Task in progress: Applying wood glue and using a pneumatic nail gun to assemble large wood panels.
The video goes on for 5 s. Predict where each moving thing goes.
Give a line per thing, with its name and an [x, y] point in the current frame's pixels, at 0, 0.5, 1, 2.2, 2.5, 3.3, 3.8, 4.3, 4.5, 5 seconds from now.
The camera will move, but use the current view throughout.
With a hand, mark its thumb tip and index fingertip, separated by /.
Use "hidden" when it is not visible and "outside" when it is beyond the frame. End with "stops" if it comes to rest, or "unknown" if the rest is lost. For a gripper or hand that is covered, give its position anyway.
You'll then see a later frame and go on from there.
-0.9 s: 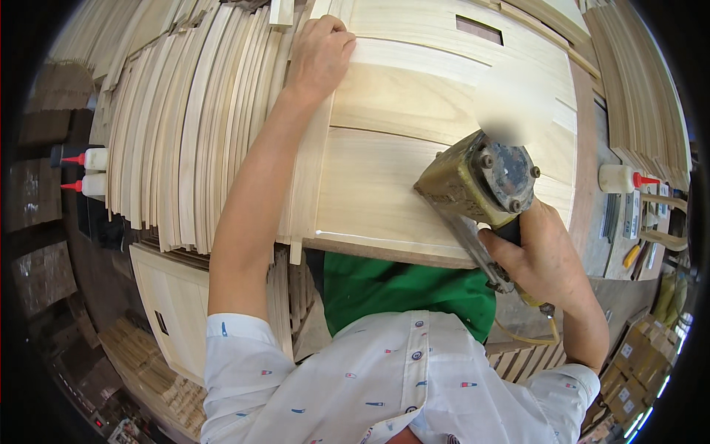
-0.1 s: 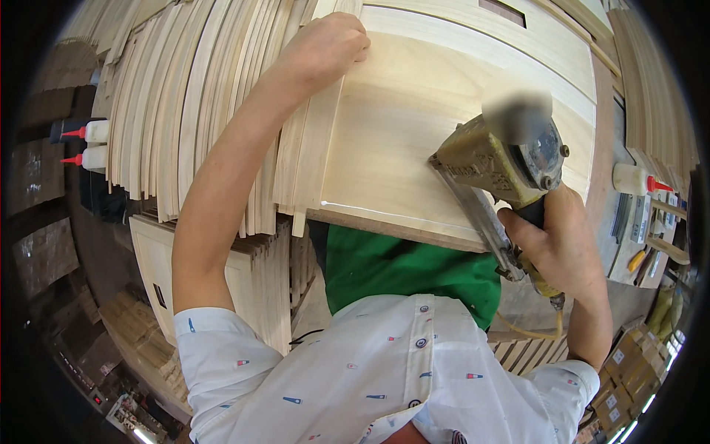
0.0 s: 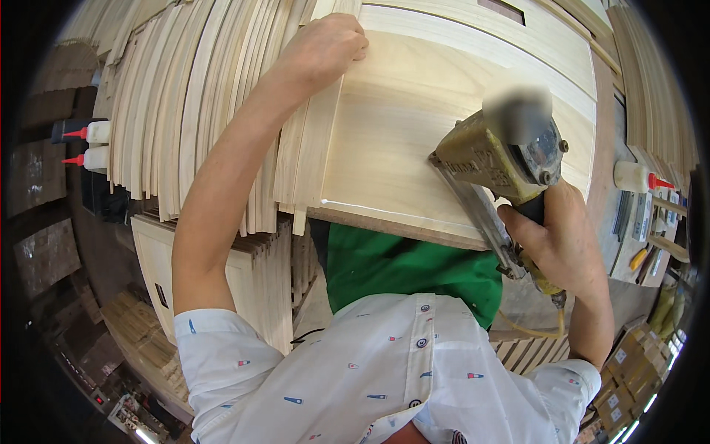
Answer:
olive-yellow pneumatic nail gun: [499, 175] [499, 168] [498, 172] [503, 181] [508, 147] outside outside outside outside [408, 16]
left hand: [357, 52]/[354, 47] [358, 49]/[358, 44] [357, 53]/[359, 47] [349, 68]/[351, 49] [350, 60]/[331, 24] [359, 53]/[331, 14] [361, 50]/[331, 11] [345, 39]/[328, 9] [335, 36]/[329, 7] [336, 35]/[329, 5]
right hand: [512, 214]/[519, 177] [510, 212]/[517, 175] [506, 213]/[514, 174] [517, 234]/[516, 203] [525, 194]/[524, 168] outside outside outside outside [397, 10]/[418, 10]

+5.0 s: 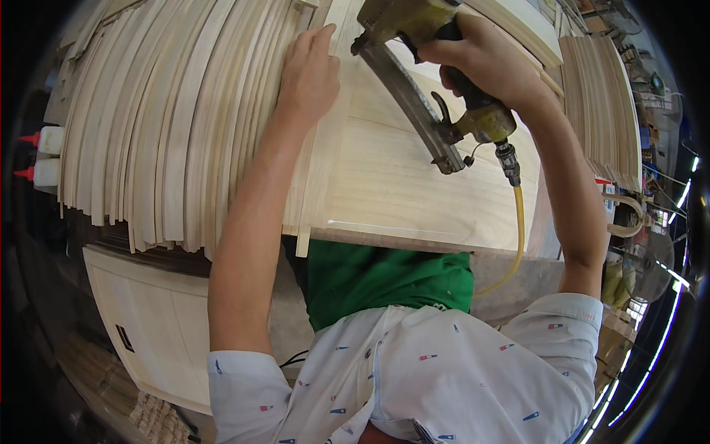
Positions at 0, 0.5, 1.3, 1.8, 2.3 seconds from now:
olive-yellow pneumatic nail gun: [426, 58] [418, 87] [411, 157] [566, 227] [563, 227]
left hand: [332, 58]/[331, 27] [328, 55]/[330, 24] [334, 51]/[330, 22] [315, 59]/[317, 40] [243, 105]/[218, 91]
right hand: [423, 53]/[431, 53] [418, 102]/[428, 92] [430, 197]/[436, 166] [567, 232]/[570, 231] [565, 228]/[566, 229]

